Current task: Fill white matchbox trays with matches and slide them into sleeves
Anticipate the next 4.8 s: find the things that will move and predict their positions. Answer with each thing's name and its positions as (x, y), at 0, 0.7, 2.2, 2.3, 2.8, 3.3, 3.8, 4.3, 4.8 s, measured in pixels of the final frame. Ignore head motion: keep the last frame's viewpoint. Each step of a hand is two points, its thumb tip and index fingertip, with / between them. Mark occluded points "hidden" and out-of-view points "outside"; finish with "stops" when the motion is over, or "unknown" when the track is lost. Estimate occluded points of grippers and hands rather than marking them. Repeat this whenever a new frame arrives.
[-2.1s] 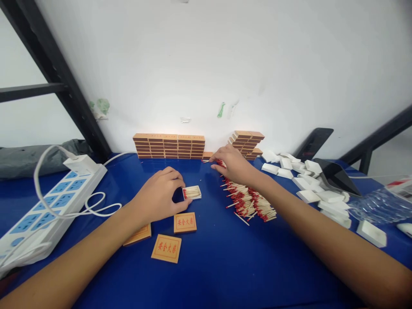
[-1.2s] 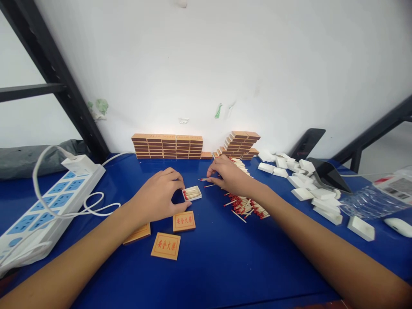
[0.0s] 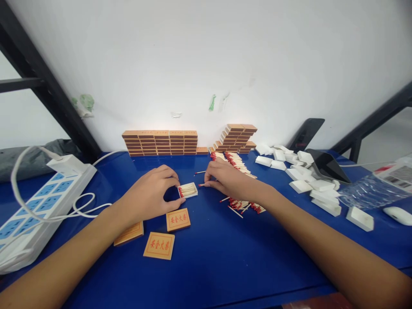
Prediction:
small bunch of red-tipped matches: hidden hidden (211, 198) (211, 198) (210, 196) (191, 191) hidden hidden hidden
right hand: (206, 183)/(208, 186) (198, 175)/(198, 178) (217, 199)/(220, 202) (215, 199)/(218, 201) (212, 196)/(216, 198) (191, 195)/(198, 197) (234, 210)/(242, 213) (236, 214)/(237, 219) (234, 216)/(240, 216)

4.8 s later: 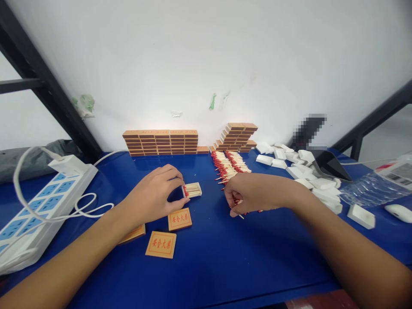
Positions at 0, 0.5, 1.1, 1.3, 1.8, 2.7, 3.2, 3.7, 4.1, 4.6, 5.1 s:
small bunch of red-tipped matches: hidden hidden hidden (224, 206) (224, 206) (224, 206) (224, 206) (224, 206) (222, 206) (206, 197) (197, 192)
right hand: (235, 215)/(241, 215) (233, 214)/(240, 213) (217, 199)/(222, 201) (230, 205)/(234, 207) (249, 216)/(243, 219) (247, 215)/(246, 221) (225, 195)/(222, 194) (240, 199)/(237, 201) (228, 207)/(230, 208) (211, 196)/(213, 198) (203, 191)/(204, 193)

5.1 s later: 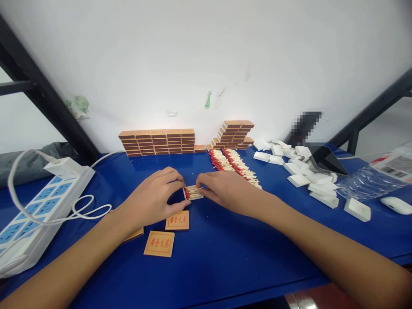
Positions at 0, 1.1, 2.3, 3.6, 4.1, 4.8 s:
small bunch of red-tipped matches: hidden (241, 208) (242, 206) (195, 192) (195, 192) hidden
left hand: (189, 201)/(185, 193) (192, 202)/(189, 193) (194, 205)/(192, 195) (192, 202)/(188, 195) (191, 202)/(188, 194) (188, 203)/(177, 193)
right hand: (200, 190)/(201, 192) (246, 211)/(249, 212) (249, 205)/(252, 211) (198, 189)/(198, 192) (197, 188)/(198, 192) (196, 204)/(194, 188)

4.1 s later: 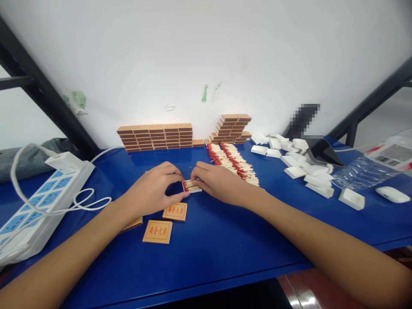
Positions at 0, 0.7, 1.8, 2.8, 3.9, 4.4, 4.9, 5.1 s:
white matchbox tray: (192, 185) (191, 185) (193, 177) (194, 182) hidden hidden hidden hidden
orange matchbox sleeve: (175, 211) (175, 211) (174, 182) (186, 180) (183, 163) (174, 159) stops
orange matchbox sleeve: hidden hidden hidden hidden (157, 174) (173, 180) (160, 177) (159, 176)
white matchbox tray: hidden hidden (259, 150) (259, 150) (259, 150) (259, 150) (259, 150) (251, 142)
left hand: (188, 193)/(185, 186) (184, 193)/(174, 185) (179, 188)/(175, 179) (188, 190)/(189, 168) (163, 180)/(155, 174) (177, 187)/(174, 177) (163, 183)/(158, 176) (169, 180)/(162, 168)
right hand: (194, 180)/(196, 184) (193, 195)/(192, 180) (196, 183)/(198, 176) (186, 201)/(187, 177) (185, 167)/(188, 165) (243, 139)/(244, 144) (258, 153)/(262, 148) (249, 148)/(253, 142)

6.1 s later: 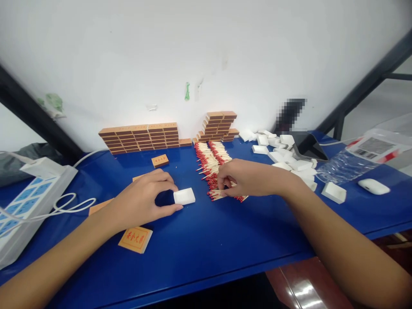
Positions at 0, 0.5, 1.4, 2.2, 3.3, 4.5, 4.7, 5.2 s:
small bunch of red-tipped matches: (217, 193) (212, 181) (189, 193) (187, 200) (190, 199) stops
left hand: (180, 206)/(178, 194) (188, 200)/(185, 189) (187, 203)/(185, 193) (188, 202)/(188, 193) (185, 200)/(186, 191) (187, 202)/(188, 194) stops
right hand: (226, 192)/(224, 195) (219, 183)/(220, 186) (196, 195)/(197, 197) (194, 202)/(196, 206) (199, 193)/(198, 197) (225, 198)/(222, 201) stops

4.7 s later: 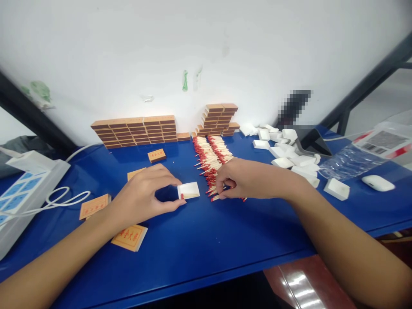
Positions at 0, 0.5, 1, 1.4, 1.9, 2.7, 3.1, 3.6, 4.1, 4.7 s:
small bunch of red-tipped matches: (216, 197) (217, 198) (216, 198) (215, 200) (216, 201) (189, 190) hidden hidden hidden hidden
right hand: (224, 195)/(222, 199) (225, 197)/(221, 199) (222, 195)/(217, 195) (224, 197)/(221, 199) (225, 197)/(222, 203) (196, 189)/(195, 191) (225, 185)/(218, 192) (228, 190)/(222, 196) (227, 189)/(219, 193) (220, 195)/(221, 199)

